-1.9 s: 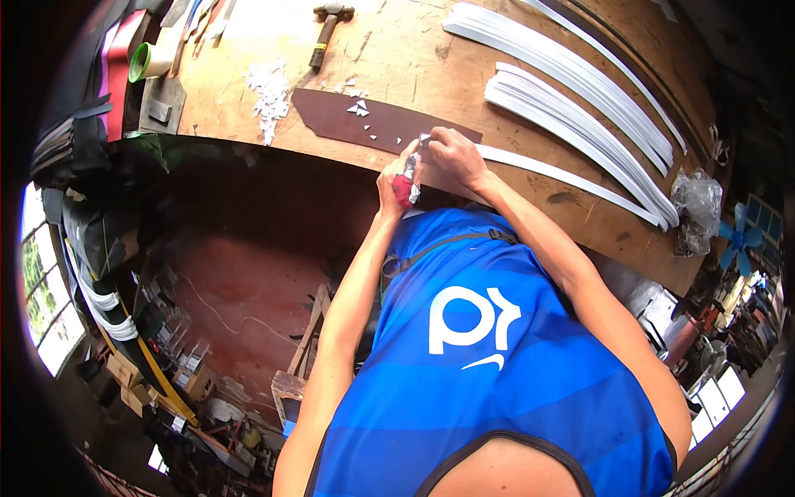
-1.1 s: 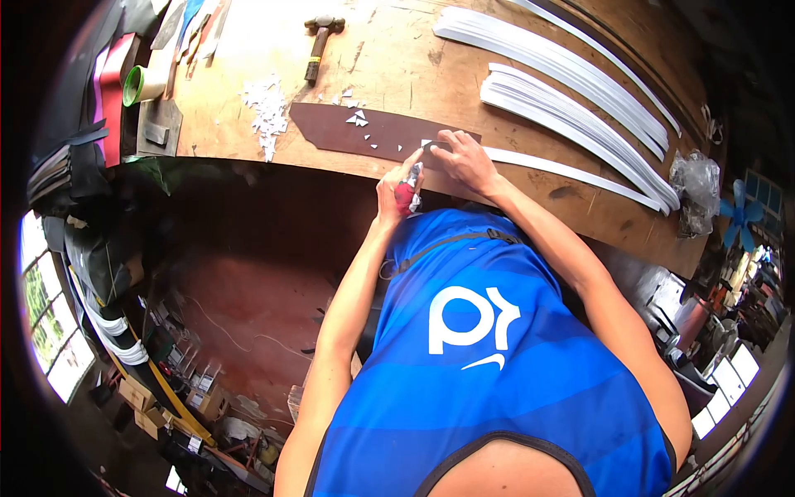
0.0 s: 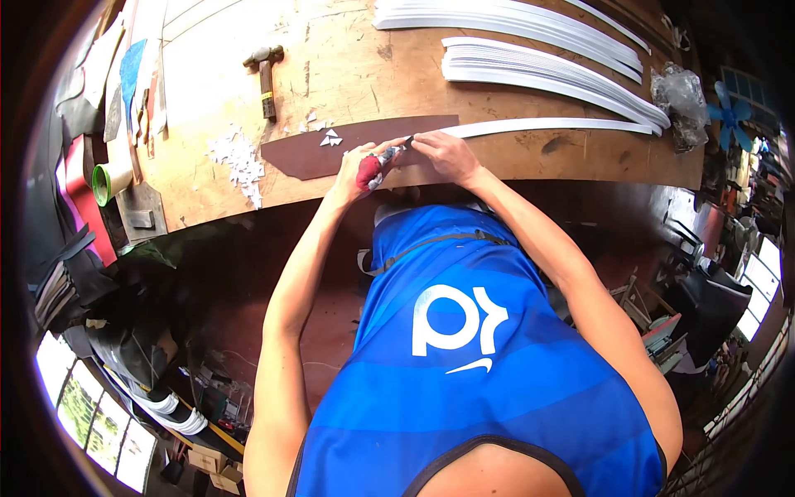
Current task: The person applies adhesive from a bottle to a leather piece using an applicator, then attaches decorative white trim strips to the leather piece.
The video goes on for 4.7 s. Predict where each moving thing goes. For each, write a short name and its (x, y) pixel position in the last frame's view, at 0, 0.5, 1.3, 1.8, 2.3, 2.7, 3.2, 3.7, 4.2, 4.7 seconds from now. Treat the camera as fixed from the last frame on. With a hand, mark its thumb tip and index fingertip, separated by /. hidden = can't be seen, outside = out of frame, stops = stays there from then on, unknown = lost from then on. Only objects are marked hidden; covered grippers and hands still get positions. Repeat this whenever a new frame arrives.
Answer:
craft knife with red wrapped handle: (380, 162) (379, 164) (384, 160) (383, 166) (377, 170) (347, 160) (398, 194) (422, 184) (419, 182) (423, 189)
left hand: (395, 156)/(401, 141) (396, 159)/(402, 138) (397, 157)/(406, 140) (394, 164)/(402, 145) (389, 169)/(396, 150) (368, 148)/(369, 135) (401, 175)/(392, 162) (416, 165)/(404, 156) (412, 160)/(401, 152) (421, 170)/(407, 160)

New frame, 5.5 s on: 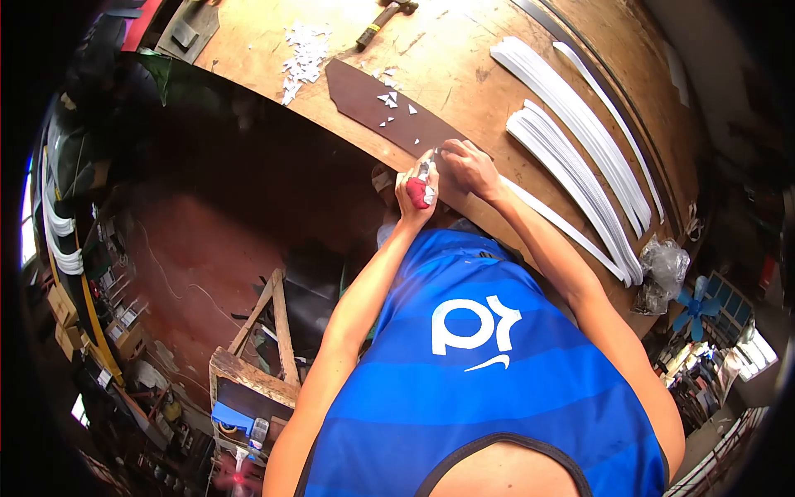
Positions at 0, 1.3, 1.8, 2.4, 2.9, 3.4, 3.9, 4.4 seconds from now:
craft knife with red wrapped handle: (422, 181) (419, 182) (410, 128) (446, 151) (448, 135) (514, 22) (508, 23) (517, 27)
long white strip: (547, 215) (551, 212) (553, 215) (580, 236) (585, 232) (626, 156) (612, 143) (596, 135)
left hand: (435, 169)/(432, 154) (433, 173)/(433, 165) (423, 132)/(427, 127) (432, 154)/(444, 140) (447, 140)/(441, 129) (510, 27)/(502, 19) (505, 28)/(497, 19) (513, 29)/(506, 20)
right hand: (450, 162)/(446, 157) (450, 165)/(444, 157) (510, 162)/(511, 147) (597, 262)/(594, 263) (627, 271)/(623, 273) (654, 216)/(651, 217) (645, 213)/(641, 214) (641, 215)/(637, 220)

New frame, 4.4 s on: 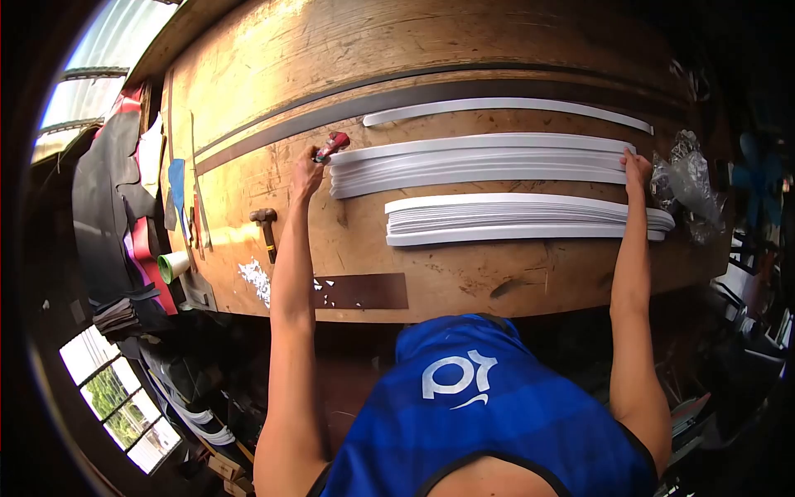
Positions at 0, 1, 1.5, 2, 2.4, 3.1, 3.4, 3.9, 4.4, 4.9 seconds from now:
craft knife with red wrapped handle: (330, 147) (341, 319) (344, 329) (338, 321) (331, 316) (322, 325) (343, 333) (353, 338) stops
long white strip: hidden (504, 237) (487, 297) (490, 297) (489, 296) (483, 300) (462, 300) (460, 297) stops
small dark metal template: hidden (403, 238) (403, 300) (403, 299) (403, 300) (401, 300) (374, 301) (369, 301) (364, 302) (361, 303)
left hand: (327, 156)/(320, 152) (352, 310)/(348, 303) (351, 323)/(350, 316) (347, 314)/(345, 306) (341, 309)/(339, 301) (327, 316)/(323, 307) (347, 325)/(342, 317) (357, 325)/(350, 315) stops
right hand: (622, 147)/(624, 156) (404, 251)/(404, 245) (405, 307)/(398, 297) (405, 306)/(398, 297) (405, 305)/(398, 296) (400, 305)/(395, 297) (375, 305)/(369, 297) (370, 304)/(359, 294) (376, 304)/(370, 301) (373, 305)/(367, 302)

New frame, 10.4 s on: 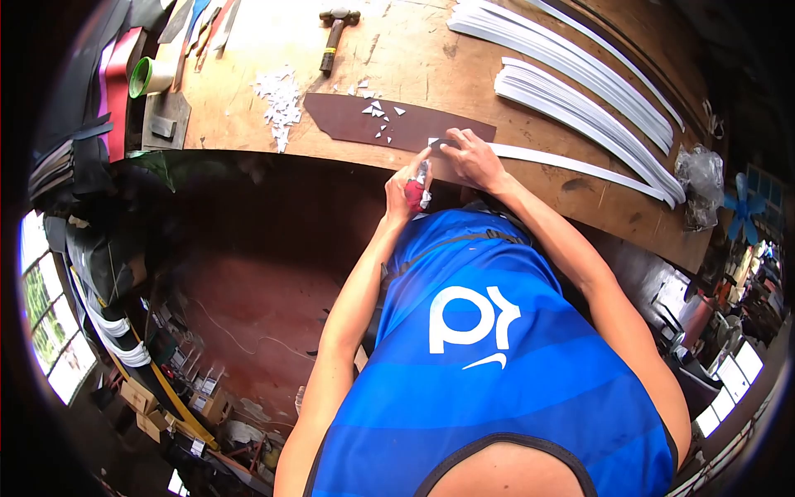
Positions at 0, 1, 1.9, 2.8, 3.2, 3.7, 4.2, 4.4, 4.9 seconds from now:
craft knife with red wrapped handle: (417, 185) (403, 159) (405, 156) (401, 156) (390, 155) (394, 157) (384, 146) (367, 139) (424, 187)
left hand: (429, 167)/(426, 151) (418, 157)/(429, 141) (419, 154)/(431, 141) (412, 157)/(423, 144) (408, 155)/(417, 143) (410, 158)/(420, 148) (406, 145)/(412, 134) (386, 128)/(390, 116) (428, 169)/(421, 159)

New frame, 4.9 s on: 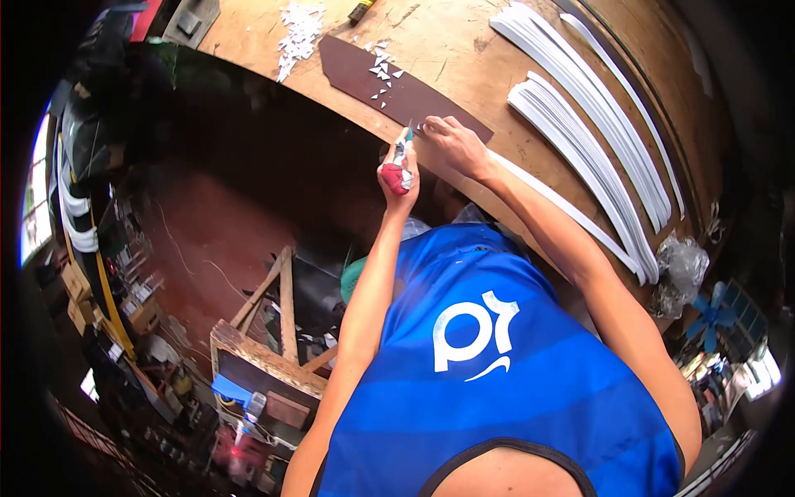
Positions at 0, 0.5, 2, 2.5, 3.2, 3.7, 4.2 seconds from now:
craft knife with red wrapped handle: (399, 163) (411, 168) (391, 160) (404, 163) (414, 170) (381, 154) (419, 131)
small dark metal template: (422, 128) hidden (418, 129) hidden hidden (422, 128) (522, 172)
left hand: (409, 146)/(407, 135) (419, 150)/(415, 137) (405, 149)/(406, 135) (416, 150)/(413, 134) (423, 153)/(419, 140) (398, 140)/(402, 129) (411, 126)/(428, 110)
right hand: (440, 145)/(427, 129) (436, 142)/(426, 129) (436, 138)/(425, 129) (433, 138)/(425, 133) (433, 139)/(426, 131) (436, 136)/(424, 125) (530, 167)/(531, 149)

